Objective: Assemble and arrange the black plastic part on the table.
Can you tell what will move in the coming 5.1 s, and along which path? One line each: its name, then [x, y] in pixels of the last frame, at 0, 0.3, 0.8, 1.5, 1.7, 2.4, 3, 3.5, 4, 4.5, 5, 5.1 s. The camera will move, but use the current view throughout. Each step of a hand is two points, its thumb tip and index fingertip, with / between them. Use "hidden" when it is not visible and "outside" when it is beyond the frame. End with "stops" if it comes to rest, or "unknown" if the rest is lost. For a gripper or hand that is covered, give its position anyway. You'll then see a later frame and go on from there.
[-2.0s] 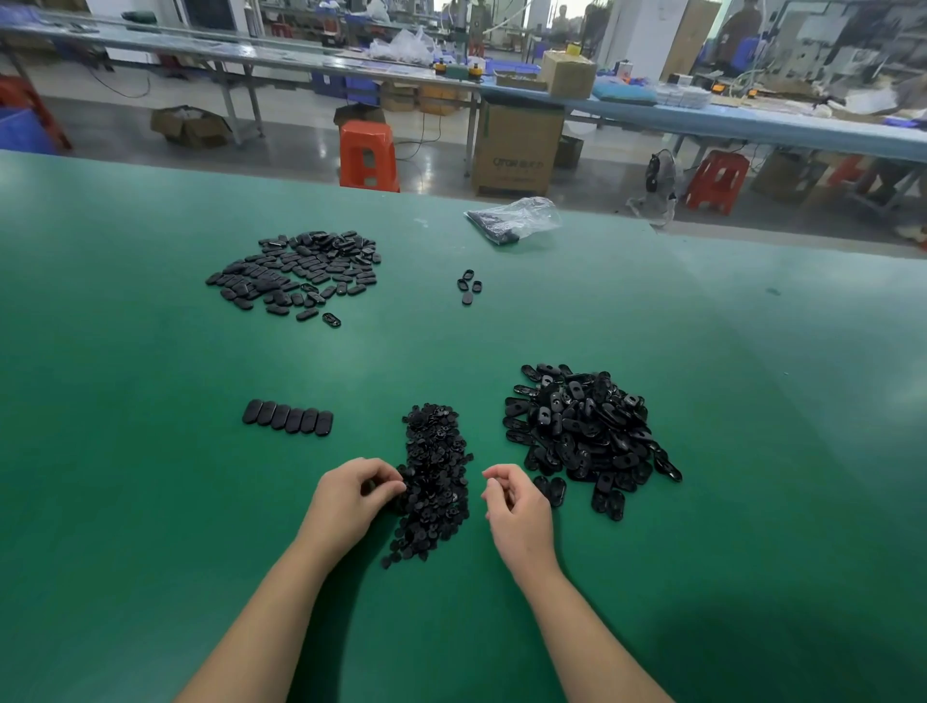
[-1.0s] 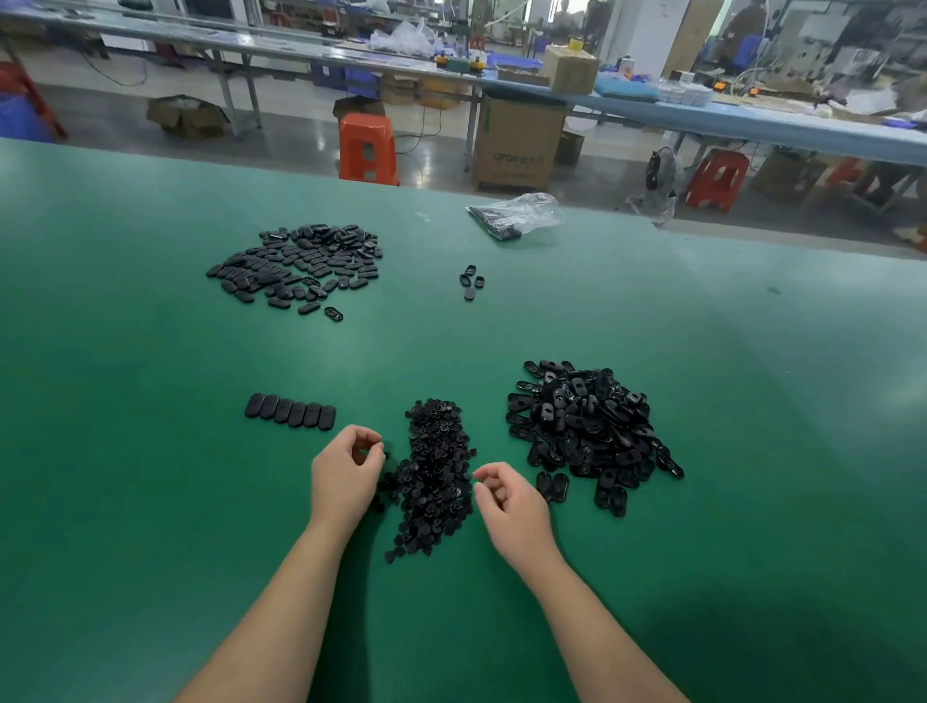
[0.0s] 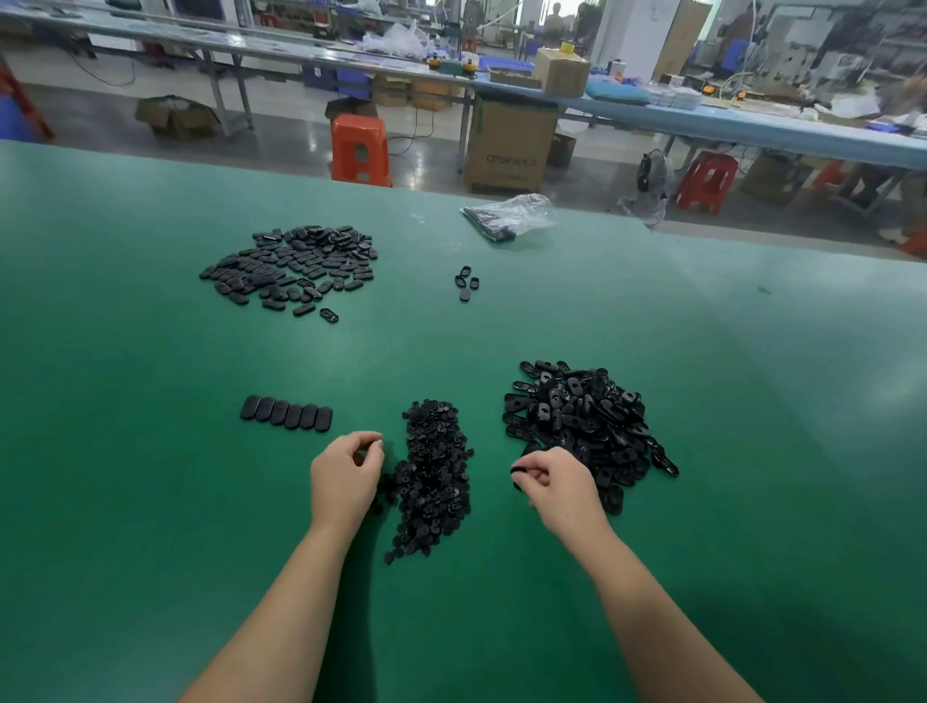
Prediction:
black oval plastic shell: [519, 474] [502, 466] [497, 469] [500, 469] [498, 469] [496, 470] [490, 467] [499, 471] [500, 471] [508, 469] [414, 441] [346, 442]
small black plastic insert: [381, 439] [384, 441] [382, 443] [424, 436] [478, 455] [488, 466] hidden hidden hidden hidden hidden hidden
left hand: [375, 446]/[383, 442] [380, 445]/[383, 434] [370, 446]/[382, 435] [425, 445]/[426, 437] [471, 459]/[476, 457] [481, 469]/[489, 471] [487, 472]/[484, 466] [485, 471]/[484, 472] [485, 472]/[485, 474] [487, 465]/[495, 463] [406, 449]/[400, 436] [345, 450]/[332, 443]
right hand: [517, 470]/[514, 467] [502, 477]/[493, 463] [501, 484]/[499, 465] [497, 482]/[493, 468] [493, 479]/[493, 457] [489, 484]/[484, 483] [498, 477]/[485, 479] [498, 476]/[490, 476] [496, 475]/[488, 471] [505, 473]/[496, 474] stops

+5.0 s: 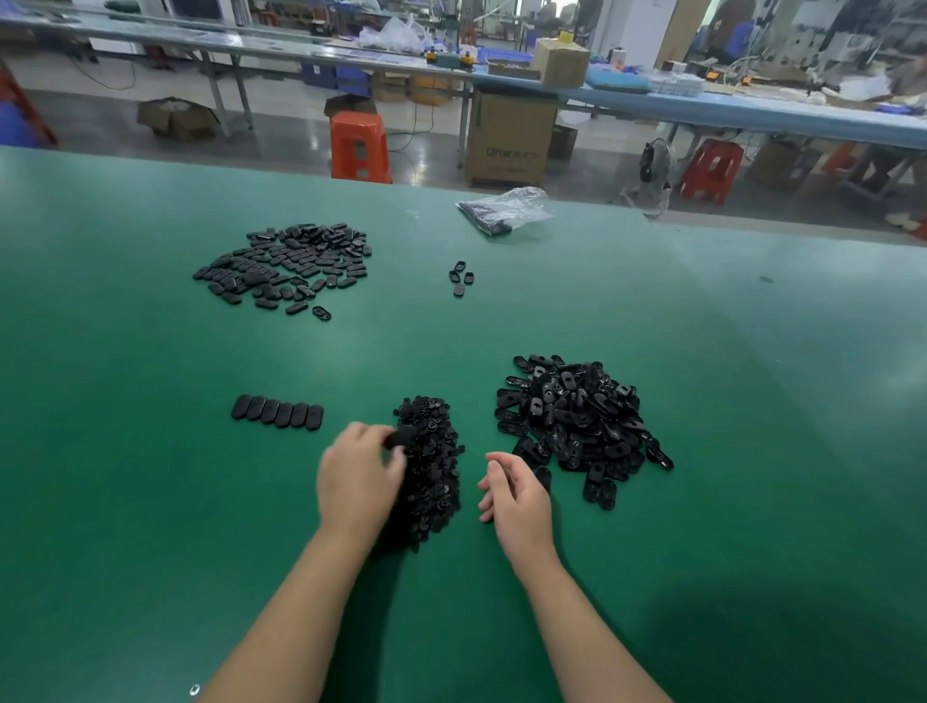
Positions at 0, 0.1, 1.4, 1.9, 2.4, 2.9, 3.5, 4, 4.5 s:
black oval plastic shell: [401, 438] [334, 439] [224, 438] stops
black oval plastic shell: [543, 477] [543, 477] [543, 477] [543, 477] [541, 482] [510, 475] [491, 469] stops
left hand: [395, 446]/[389, 433] [334, 448]/[322, 441] [375, 441]/[377, 441] [373, 440]/[366, 450] [357, 438]/[361, 443] [350, 441]/[362, 434] [365, 442]/[371, 437] stops
right hand: [493, 465]/[483, 460] [492, 466]/[480, 464] [485, 473]/[472, 473] [495, 477]/[484, 470] [528, 488]/[544, 477] [515, 476]/[505, 477] [499, 482]/[491, 466] [492, 477]/[496, 481] [489, 475]/[492, 474]

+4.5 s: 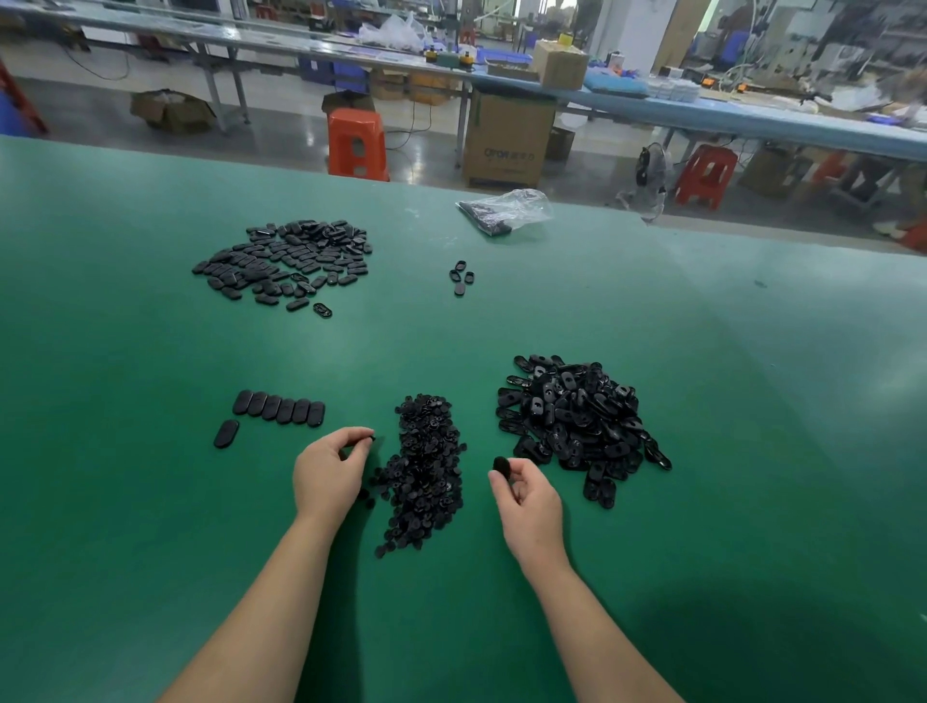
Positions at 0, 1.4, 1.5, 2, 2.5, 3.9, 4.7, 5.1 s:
black oval plastic shell: [501, 468] [496, 462] [499, 463] [499, 462] [500, 462] [270, 443] [245, 437] [245, 437]
left hand: [366, 438]/[374, 436] [493, 464]/[487, 453] [497, 466]/[489, 461] [490, 464]/[491, 465] [491, 462]/[492, 464] [268, 453]/[268, 448] [351, 466]/[353, 463] [371, 485]/[372, 486]

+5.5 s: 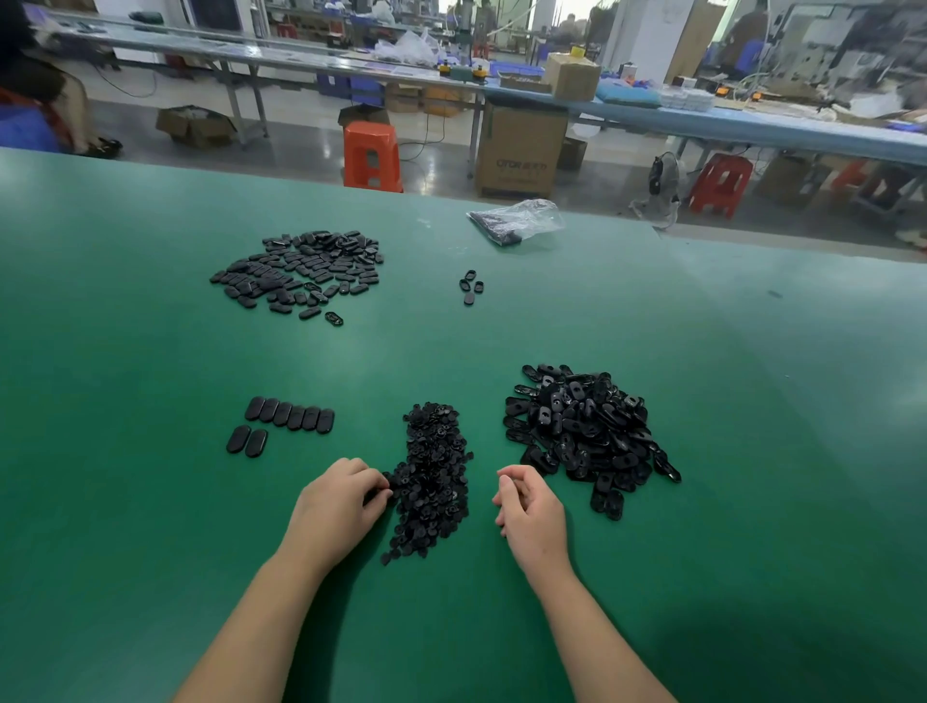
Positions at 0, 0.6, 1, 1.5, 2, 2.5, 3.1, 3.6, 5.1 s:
black oval plastic shell: hidden hidden hidden hidden hidden [520, 480] [521, 486] [499, 480] [494, 482]
small black plastic insert: [390, 490] [388, 489] [376, 465] [373, 449] [369, 446] [372, 447] [369, 447] [370, 451] [484, 476]
left hand: [388, 490]/[387, 489] [385, 495]/[388, 489] [372, 468]/[374, 472] [364, 453]/[373, 450] [361, 452]/[368, 445] [360, 452]/[369, 444] [361, 451]/[369, 449] [361, 452]/[366, 454] [479, 476]/[485, 478]
right hand: [503, 480]/[494, 482] [503, 481]/[494, 483] [503, 481]/[494, 483] [507, 484]/[498, 473] [493, 483]/[494, 467] [500, 489]/[510, 467] [516, 485]/[523, 479] [500, 482]/[501, 475] [497, 498]/[491, 474]

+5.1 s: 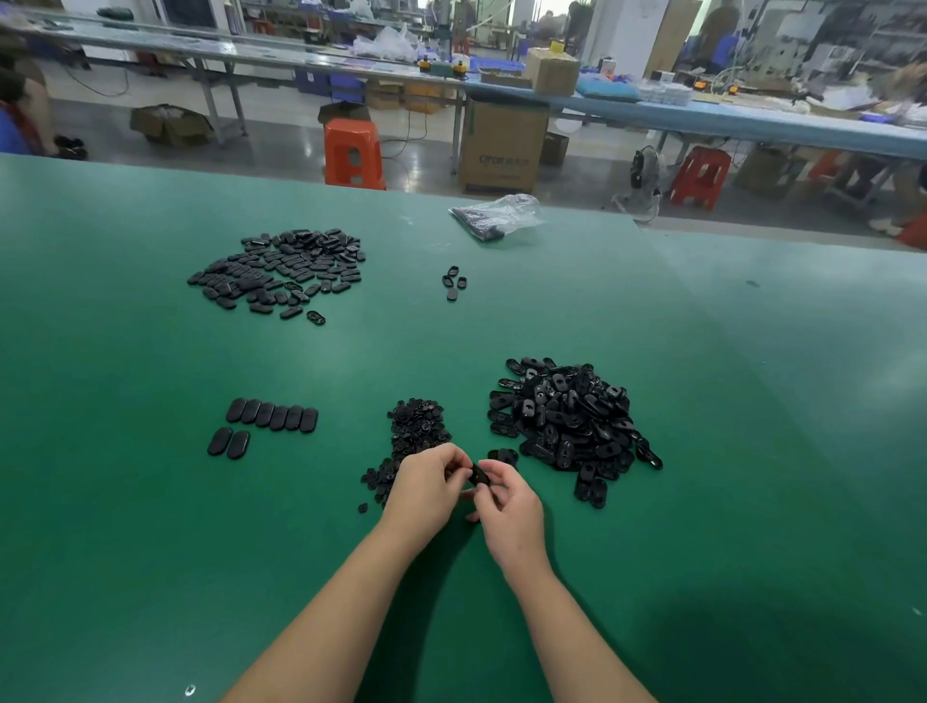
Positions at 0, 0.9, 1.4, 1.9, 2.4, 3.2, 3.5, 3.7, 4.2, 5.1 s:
black oval plastic shell: [479, 475] [479, 472] [480, 472] [479, 471] [478, 471] [284, 455] [267, 447] [261, 448] stops
left hand: [464, 470]/[469, 471] [475, 476]/[471, 473] [467, 473]/[470, 473] [471, 469]/[470, 469] [467, 468]/[477, 456] [286, 462]/[275, 454] [268, 461]/[261, 448] [267, 462]/[260, 445] [373, 497]/[355, 500] [347, 460]/[342, 472]

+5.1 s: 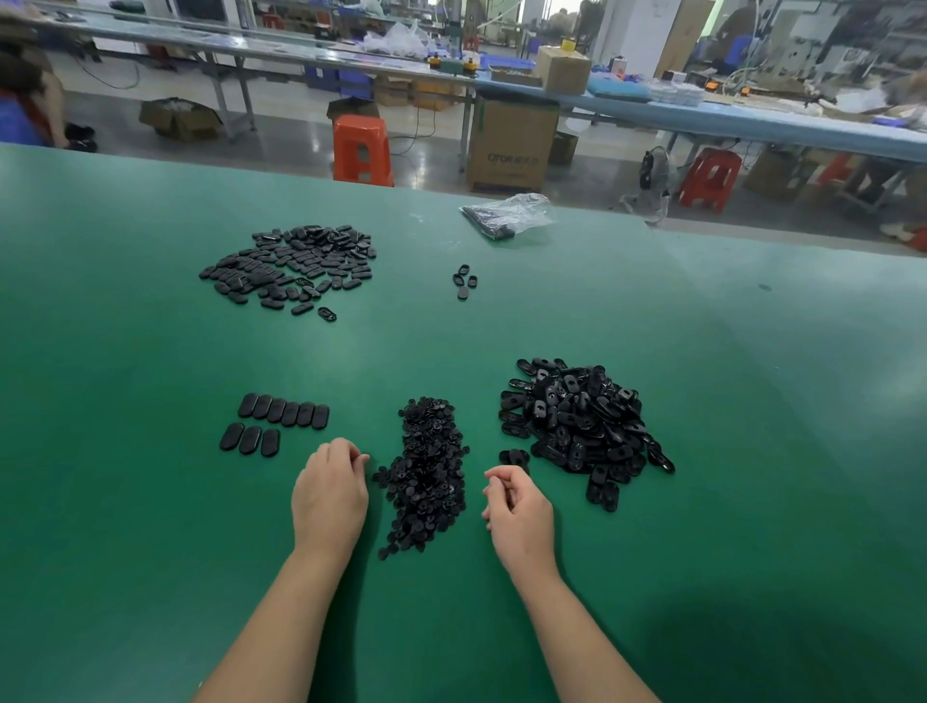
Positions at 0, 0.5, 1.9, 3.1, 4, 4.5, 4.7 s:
black oval plastic shell: [513, 458] [514, 457] [479, 475] stops
small black plastic insert: hidden hidden [360, 447] [469, 476] hidden hidden hidden
left hand: [359, 457]/[353, 469] [360, 461]/[358, 457] [358, 450]/[357, 446] [465, 474]/[467, 476] [469, 471]/[464, 462] [466, 476]/[472, 476] [467, 476]/[470, 476]
right hand: [494, 483]/[482, 482] [519, 460]/[526, 453] [486, 487]/[478, 474] [479, 489]/[471, 483] stops

